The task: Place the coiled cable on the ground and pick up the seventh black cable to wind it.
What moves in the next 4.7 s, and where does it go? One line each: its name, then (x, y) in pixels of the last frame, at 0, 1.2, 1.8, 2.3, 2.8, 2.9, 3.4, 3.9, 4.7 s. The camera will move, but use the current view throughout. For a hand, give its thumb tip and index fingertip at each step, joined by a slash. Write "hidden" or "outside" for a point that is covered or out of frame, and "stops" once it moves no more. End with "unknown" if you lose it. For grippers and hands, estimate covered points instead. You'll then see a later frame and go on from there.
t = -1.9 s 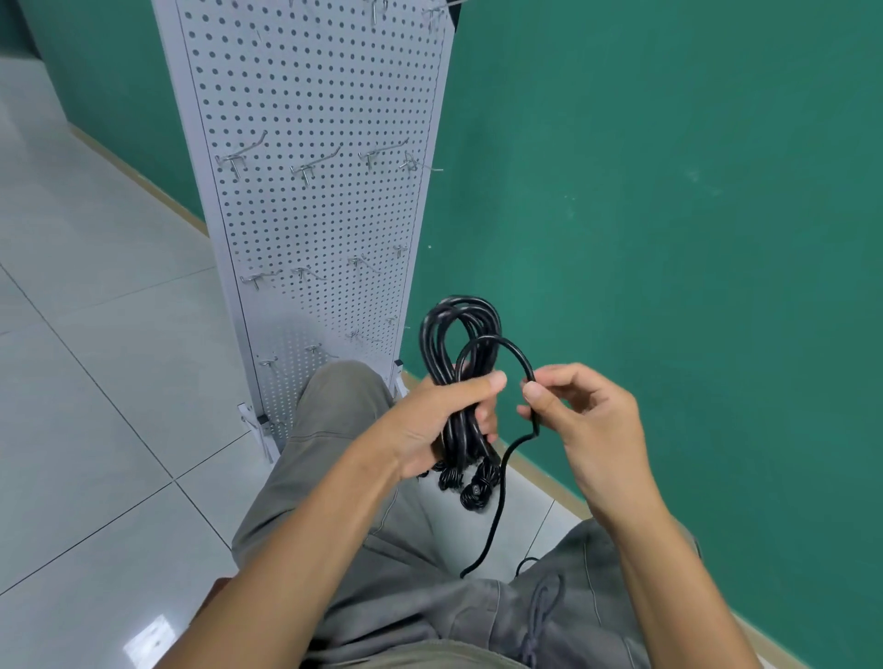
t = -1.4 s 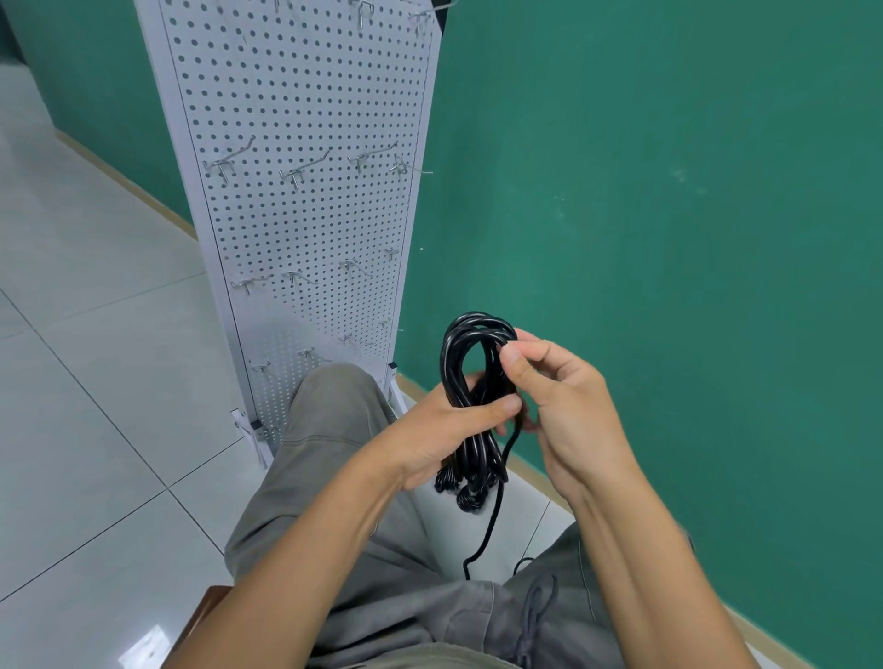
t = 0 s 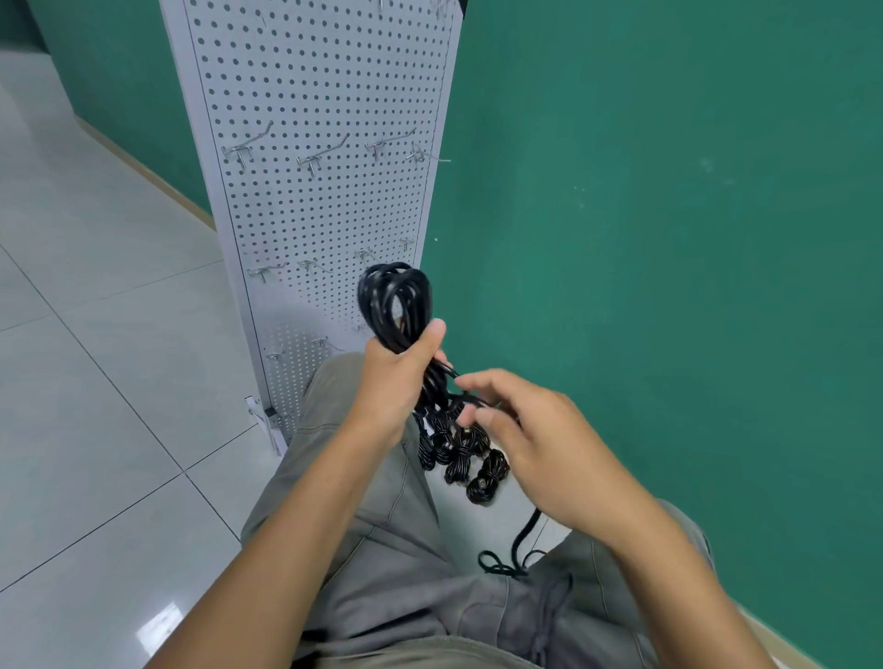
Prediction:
black power cable with two-prong plug: (410, 338) (469, 371) (494, 400) (482, 380) (383, 343) (380, 343) (447, 336) (483, 367) (456, 361)
left hand: (436, 324)/(437, 350) (514, 371)/(485, 390) (541, 406)/(536, 414) (525, 375)/(530, 380) (406, 312)/(410, 335) (401, 318)/(408, 346) (475, 324)/(475, 370) (526, 370)/(519, 381) (504, 356)/(479, 382)
right hand: (480, 407)/(452, 389) (541, 392)/(546, 389) (524, 360)/(521, 363) (535, 355)/(512, 361) (465, 459)/(458, 431) (458, 460)/(452, 426) (498, 374)/(487, 361) (530, 354)/(542, 352) (518, 390)/(522, 372)

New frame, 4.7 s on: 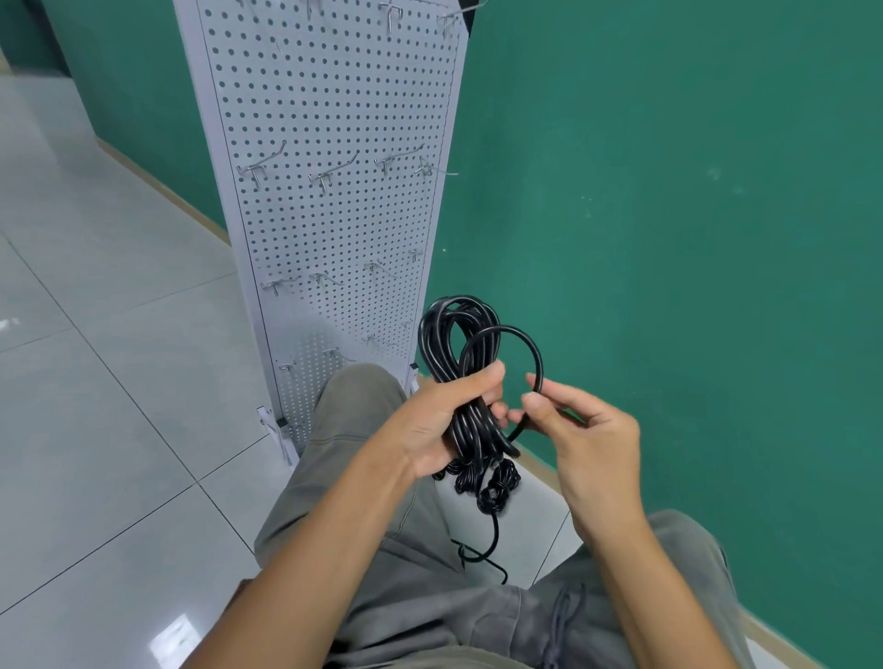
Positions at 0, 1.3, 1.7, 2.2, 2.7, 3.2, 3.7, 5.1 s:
black power cable with two-prong plug: (466, 372) (459, 359) (364, 335) (442, 346) (486, 377) (450, 356) (462, 369) (381, 328)
left hand: (513, 367)/(488, 393) (495, 340)/(492, 364) (385, 307)/(396, 324) (477, 334)/(469, 366) (526, 379)/(536, 389) (499, 369)/(468, 375) (512, 387)/(485, 390) (408, 305)/(410, 324)
right hand: (528, 401)/(531, 383) (529, 356)/(496, 372) (459, 447)/(447, 456) (490, 394)/(499, 377) (498, 390)/(535, 352) (519, 414)/(519, 400) (521, 399)/(517, 409) (466, 449)/(451, 468)

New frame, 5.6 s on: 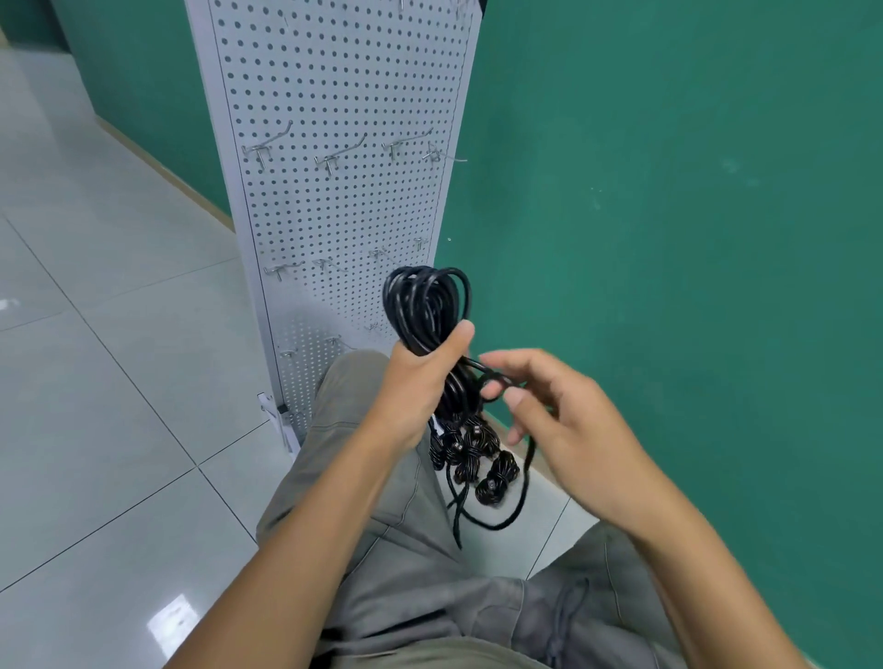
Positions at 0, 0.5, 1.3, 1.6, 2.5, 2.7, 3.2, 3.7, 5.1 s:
black power cable with two-prong plug: (435, 337) (512, 382) (484, 361) (501, 378) (432, 329) (390, 319) (420, 328) (367, 308) (479, 366)
left hand: (474, 323)/(462, 346) (563, 393)/(565, 388) (528, 381)/(520, 380) (545, 405)/(566, 378) (461, 305)/(461, 331) (418, 294)/(421, 321) (448, 318)/(440, 342) (396, 291)/(390, 304) (515, 340)/(515, 367)
right hand: (509, 391)/(481, 364) (540, 372)/(587, 362) (533, 402)/(538, 399) (542, 360)/(545, 359) (507, 411)/(468, 434) (468, 453)/(466, 485) (502, 434)/(473, 413) (519, 431)/(540, 442) (540, 353)/(535, 363)

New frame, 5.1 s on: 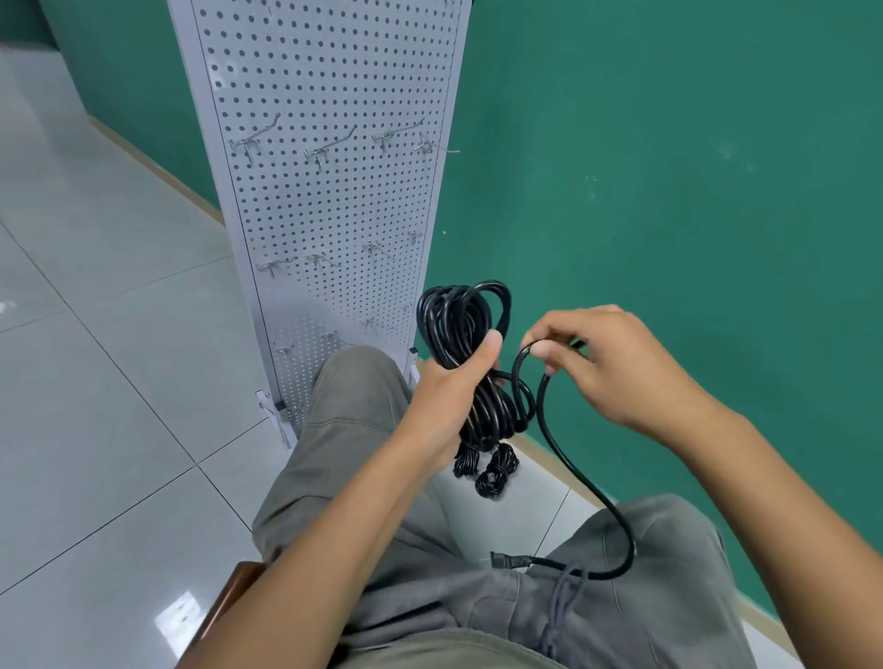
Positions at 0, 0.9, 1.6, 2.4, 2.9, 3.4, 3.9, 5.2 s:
black power cable with two-prong plug: (472, 359) (476, 350) (445, 342) (464, 356) (480, 360) (479, 356) (432, 336) (565, 444)
left hand: (507, 332)/(508, 359) (517, 348)/(506, 362) (484, 334)/(476, 342) (491, 368)/(481, 369) (521, 365)/(502, 374) (516, 365)/(523, 373) (465, 323)/(459, 346) (601, 491)/(595, 496)
right hand: (533, 344)/(528, 354) (515, 402)/(504, 386) (581, 423)/(585, 417) (563, 327)/(545, 314) (535, 325)/(536, 347) (515, 327)/(530, 353) (511, 377)/(474, 399) (496, 354)/(487, 338)

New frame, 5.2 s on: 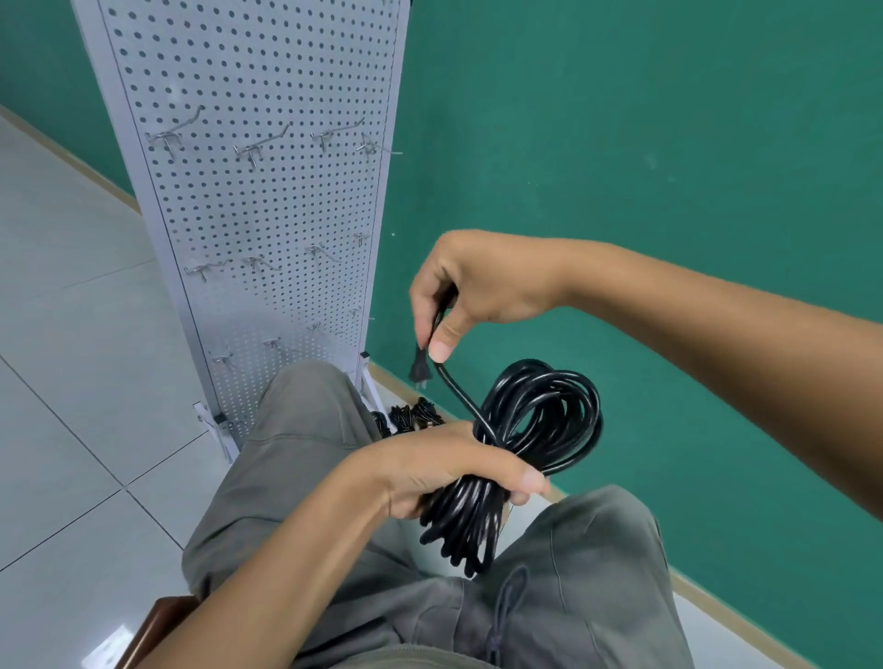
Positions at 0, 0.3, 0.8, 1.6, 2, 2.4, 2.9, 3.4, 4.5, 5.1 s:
black power cable with two-prong plug: (504, 448) (516, 458) (439, 372) (461, 382) (468, 375) (471, 375) (477, 389) (452, 397) (522, 429) (473, 390)
left hand: (536, 494)/(534, 497) (535, 510)/(558, 503) (474, 368)/(514, 374) (490, 378)/(511, 395) (515, 397)/(513, 383) (518, 381)/(527, 372) (523, 404)/(504, 399) (481, 408)/(467, 403) (560, 454)/(551, 466) (496, 359)/(492, 362)
right hand: (435, 360)/(426, 344) (431, 340)/(424, 357) (522, 320)/(433, 396) (500, 351)/(474, 373) (504, 359)/(485, 361) (507, 356)/(502, 357) (508, 394)/(502, 413) (549, 411)/(541, 428) (496, 311)/(477, 382) (493, 385)/(483, 386)

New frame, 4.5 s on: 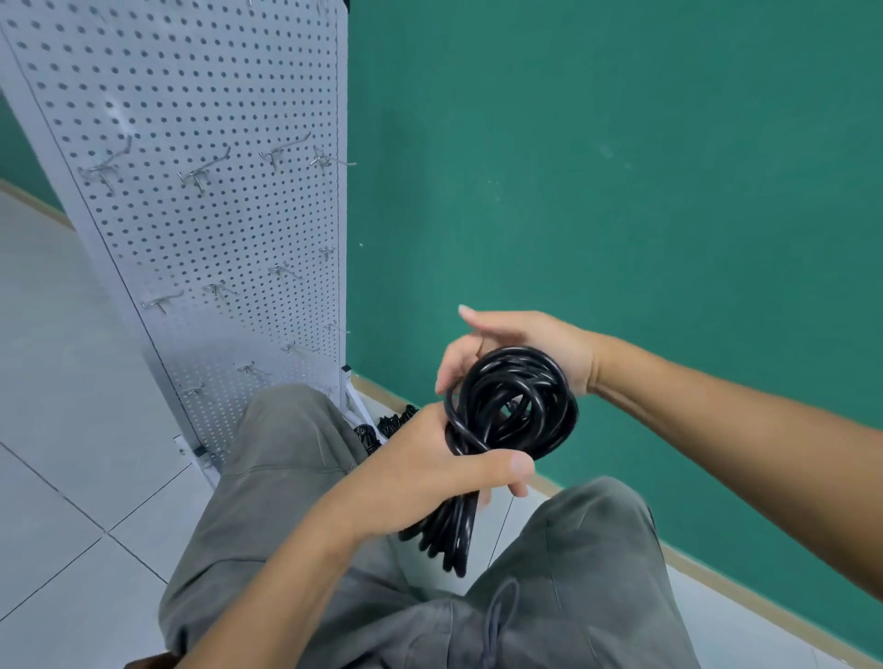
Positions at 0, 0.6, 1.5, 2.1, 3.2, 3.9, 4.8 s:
black power cable with two-prong plug: (490, 441) (439, 406) (440, 398) (454, 426) (500, 469) (471, 454) (473, 451)
left hand: (529, 464)/(521, 478) (455, 373)/(459, 372) (476, 378)/(459, 380) (457, 366)/(482, 405) (532, 436)/(531, 446) (485, 407)/(475, 404) (481, 412)/(488, 412)
right hand: (455, 321)/(443, 396) (457, 398)/(448, 400) (455, 399)/(455, 421) (482, 488)/(453, 470) (586, 382)/(559, 381) (568, 397)/(554, 380) (504, 431)/(514, 407)

